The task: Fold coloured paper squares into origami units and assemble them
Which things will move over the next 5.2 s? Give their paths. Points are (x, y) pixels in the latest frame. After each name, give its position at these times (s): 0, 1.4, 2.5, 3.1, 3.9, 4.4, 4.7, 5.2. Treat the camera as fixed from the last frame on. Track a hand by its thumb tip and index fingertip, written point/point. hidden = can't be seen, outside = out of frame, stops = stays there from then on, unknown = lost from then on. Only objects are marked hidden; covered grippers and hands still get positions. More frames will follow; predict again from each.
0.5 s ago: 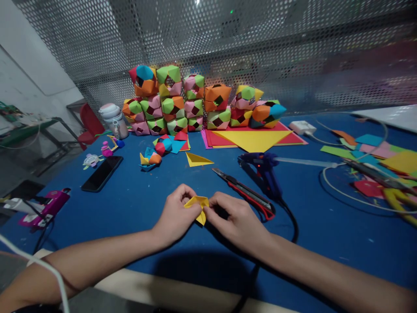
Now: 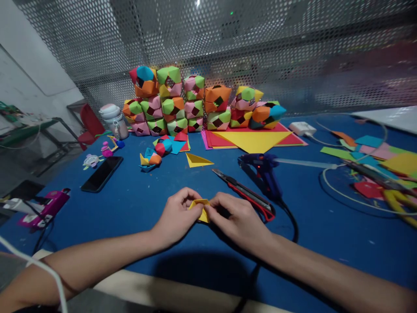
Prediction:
yellow folded origami unit: (201, 210) (179, 184) (208, 201) (208, 206) (205, 198) (204, 201) (203, 203) (201, 203)
blue folded origami unit: (148, 162) hidden (171, 179) (181, 193) (195, 208) (197, 209) stops
left hand: (202, 205)/(201, 204) (148, 172)/(149, 170) (166, 186)/(176, 177) (177, 191)/(185, 186) (196, 204)/(205, 196) (197, 207)/(200, 195) (203, 205)/(196, 196) (202, 205)/(202, 192)
right hand: (208, 206)/(210, 214) (198, 167)/(197, 168) (203, 195)/(199, 196) (202, 202)/(201, 192) (207, 193)/(205, 189) (206, 194)/(205, 192) (204, 196)/(204, 195) (205, 196)/(206, 201)

